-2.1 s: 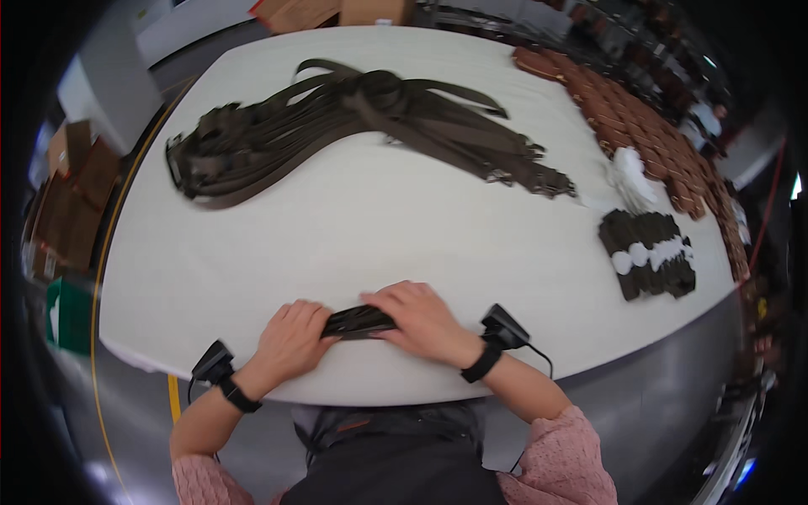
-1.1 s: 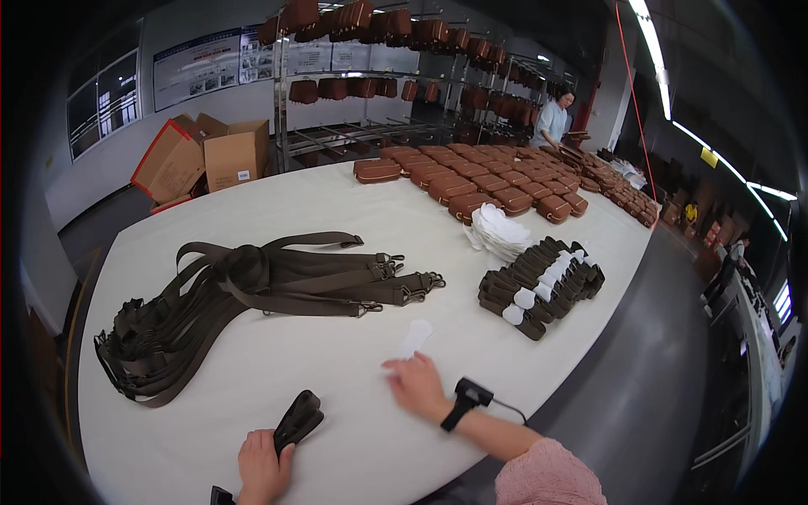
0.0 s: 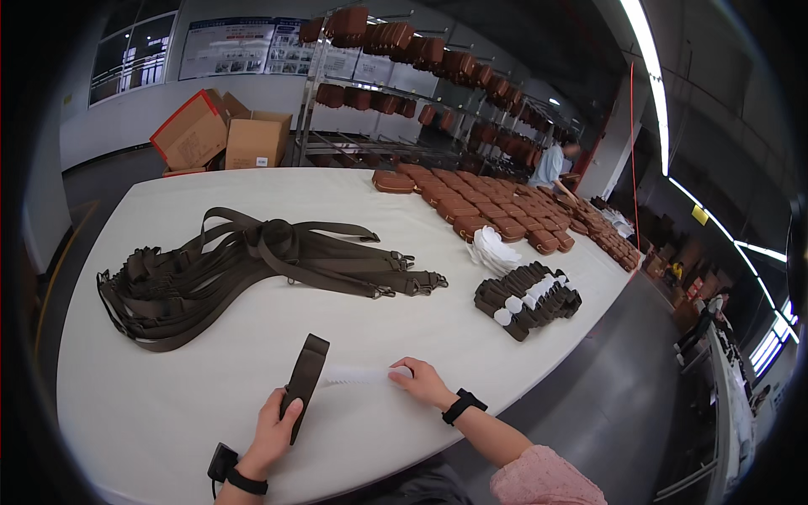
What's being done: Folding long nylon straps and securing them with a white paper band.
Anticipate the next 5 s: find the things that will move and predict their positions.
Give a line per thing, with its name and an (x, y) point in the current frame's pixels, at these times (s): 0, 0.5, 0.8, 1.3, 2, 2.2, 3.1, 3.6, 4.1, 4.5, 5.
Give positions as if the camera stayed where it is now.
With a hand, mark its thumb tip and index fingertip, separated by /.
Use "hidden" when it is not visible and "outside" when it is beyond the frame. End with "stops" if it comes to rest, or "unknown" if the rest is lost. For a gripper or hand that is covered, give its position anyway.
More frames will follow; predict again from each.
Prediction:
dark olive nylon strap: (302, 385) (305, 384) (288, 371) (288, 376) (301, 383) (307, 385) (313, 407) (312, 409) (316, 414) stops
white paper band: (360, 375) (285, 376) (300, 371) (291, 382) (306, 390) (317, 388) (311, 408) (324, 409) stops
left hand: (298, 401)/(295, 399) (300, 410)/(302, 398) (290, 402)/(294, 388) (294, 403)/(294, 391) (308, 413)/(304, 392) (306, 410)/(304, 384) (314, 421)/(322, 413) (330, 423)/(327, 419) (335, 417)/(330, 413) stops
right hand: (391, 376)/(393, 365) (316, 393)/(309, 390) (319, 395)/(310, 389) (320, 403)/(311, 399) (315, 410)/(322, 396) (323, 405)/(327, 394) (342, 420)/(339, 415) (338, 426)/(333, 420) (355, 417)/(358, 425) (357, 409)/(360, 421) (348, 413)/(351, 427)

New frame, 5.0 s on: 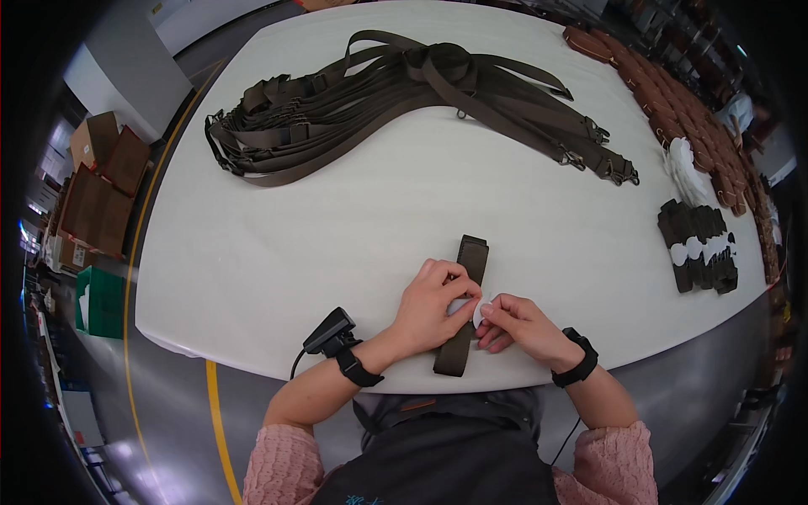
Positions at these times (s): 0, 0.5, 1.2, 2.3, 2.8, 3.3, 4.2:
dark olive nylon strap: (462, 306) (471, 318) (509, 303) (685, 243) (678, 240) (682, 255) (682, 255)
white paper band: (477, 311) (480, 320) (519, 319) (679, 242) (677, 243) (682, 256) (682, 256)
dark olive nylon strap: hidden hidden hidden hidden hidden (347, 148) (443, 351)
left hand: (477, 302)/(473, 295) (476, 304)/(466, 304) (457, 308)/(450, 278) (462, 337)/(465, 330) (466, 339)/(467, 324) (340, 188)/(327, 152) (407, 357)/(418, 331)
right hand: (490, 301)/(485, 316) (497, 312)/(490, 333) (465, 358)/(493, 302) (662, 255)/(675, 239) (666, 258)/(682, 246) (619, 309)/(627, 291) (489, 356)/(468, 337)

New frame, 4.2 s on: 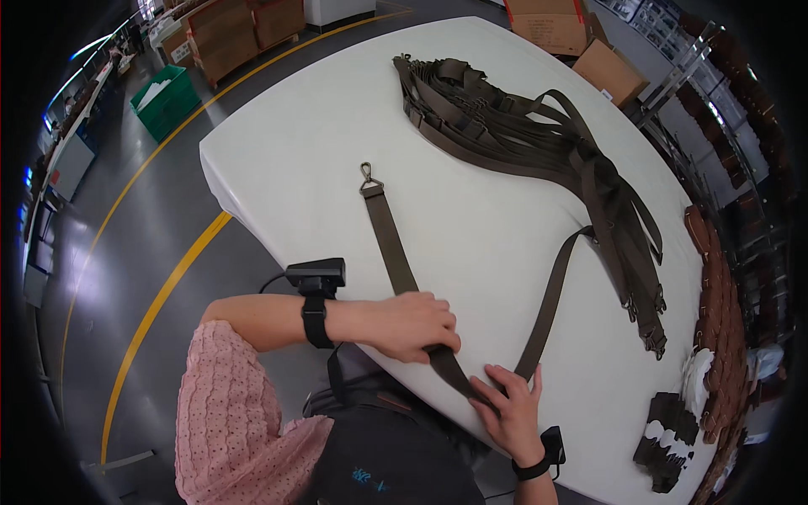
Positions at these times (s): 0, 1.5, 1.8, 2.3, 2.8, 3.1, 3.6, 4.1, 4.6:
dark olive nylon strap: (457, 375) (519, 360) (506, 377) (504, 381) (503, 407) (503, 398) (495, 324) (529, 404) (541, 392)
left hand: (424, 359)/(450, 346) (506, 325)/(505, 366) (502, 356)/(497, 376) (491, 396)/(485, 377) (476, 406)/(498, 387) (487, 418)/(499, 412) (514, 316)/(526, 317) (515, 391)/(549, 375) (529, 357)/(551, 401)
right hand: (482, 404)/(481, 379) (541, 371)/(539, 376) (535, 372)/(520, 400) (532, 373)/(513, 402) (529, 407)/(517, 374) (553, 378)/(558, 338) (461, 414)/(460, 396) (523, 471)/(518, 453) (586, 386)/(586, 380)

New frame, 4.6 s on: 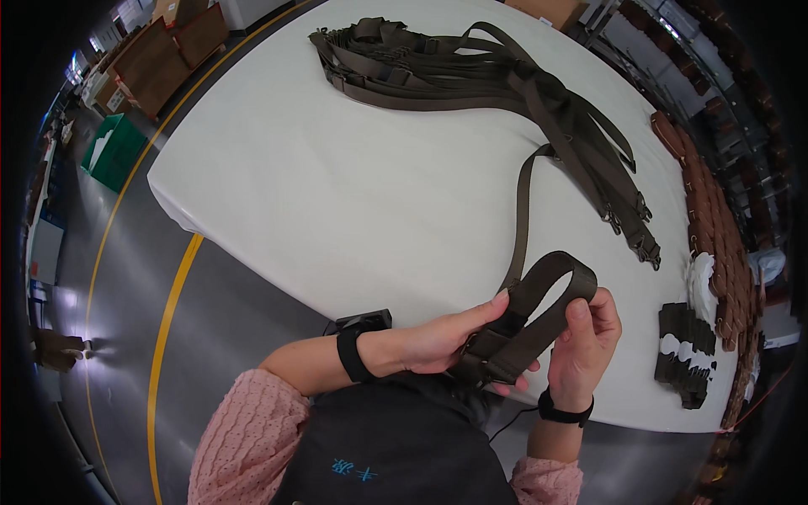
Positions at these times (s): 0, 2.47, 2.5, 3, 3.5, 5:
dark olive nylon strap: (524, 322) (418, 234) (404, 233) (506, 319) (437, 380) (417, 292)
left hand: (498, 285)/(539, 330) (449, 219)/(450, 236) (421, 186)/(427, 211) (464, 374)/(454, 379) (425, 396)/(437, 377) (392, 186)/(405, 212)
right hand: (569, 305)/(569, 298) (453, 376)/(456, 346) (449, 394)/(455, 364) (582, 235)/(599, 218) (452, 389)/(459, 374) (441, 318)/(415, 336)

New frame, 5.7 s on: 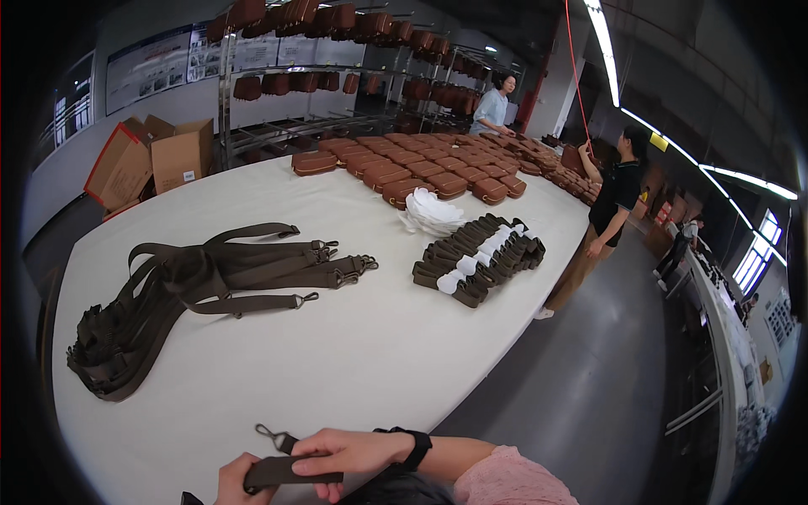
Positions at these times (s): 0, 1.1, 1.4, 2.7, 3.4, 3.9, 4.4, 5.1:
dark olive nylon strap: (284, 471) (235, 460) (239, 456) (278, 435) (221, 445) stops
left hand: (269, 478)/(262, 469) (191, 448)/(199, 448) (232, 460)/(226, 454) (282, 451)/(271, 435) (170, 398)/(192, 410) (187, 402)/(223, 418) (172, 406)/(210, 412) (184, 407)/(207, 410)
right hand: (296, 465)/(307, 482) (289, 472)/(294, 477) (226, 439)/(238, 467) (291, 418)/(302, 433) (278, 470)/(282, 473) (243, 370)/(231, 377) (252, 439)/(250, 449) (259, 461)/(265, 465)

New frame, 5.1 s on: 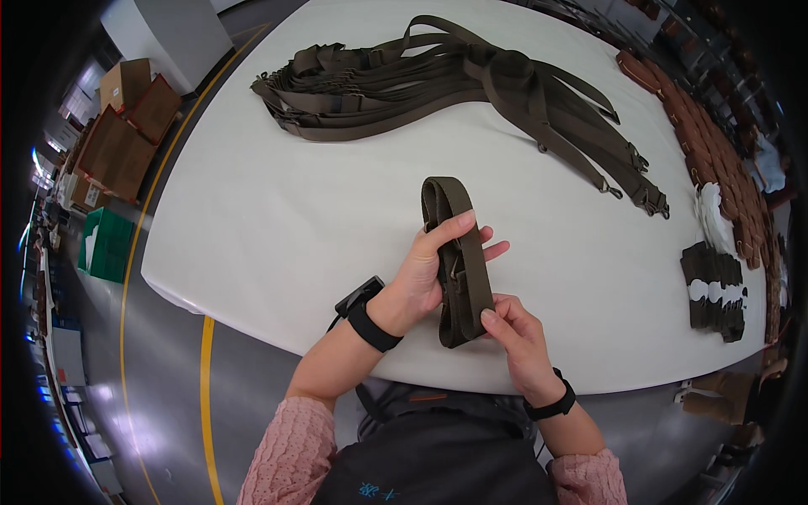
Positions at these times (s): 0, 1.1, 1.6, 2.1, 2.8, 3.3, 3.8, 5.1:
dark olive nylon strap: (460, 263) (454, 257) (509, 264) (538, 296) (542, 286) (548, 230) (550, 225) (524, 231)
white paper band: hidden hidden hidden hidden hidden hidden (695, 202) (618, 230)
left hand: (458, 201)/(472, 220) (456, 203)/(466, 216) (488, 253)/(493, 217) (515, 306)/(518, 275) (516, 295)/(518, 269) (530, 249)/(526, 227) (536, 243)/(532, 223) (503, 256)/(489, 238)
right hand: (487, 315)/(486, 321) (486, 305)/(483, 310) (542, 304)/(540, 290) (554, 314)/(570, 286) (567, 299)/(567, 278) (669, 217)/(674, 219) (677, 207)/(690, 203) (629, 228)/(649, 216)

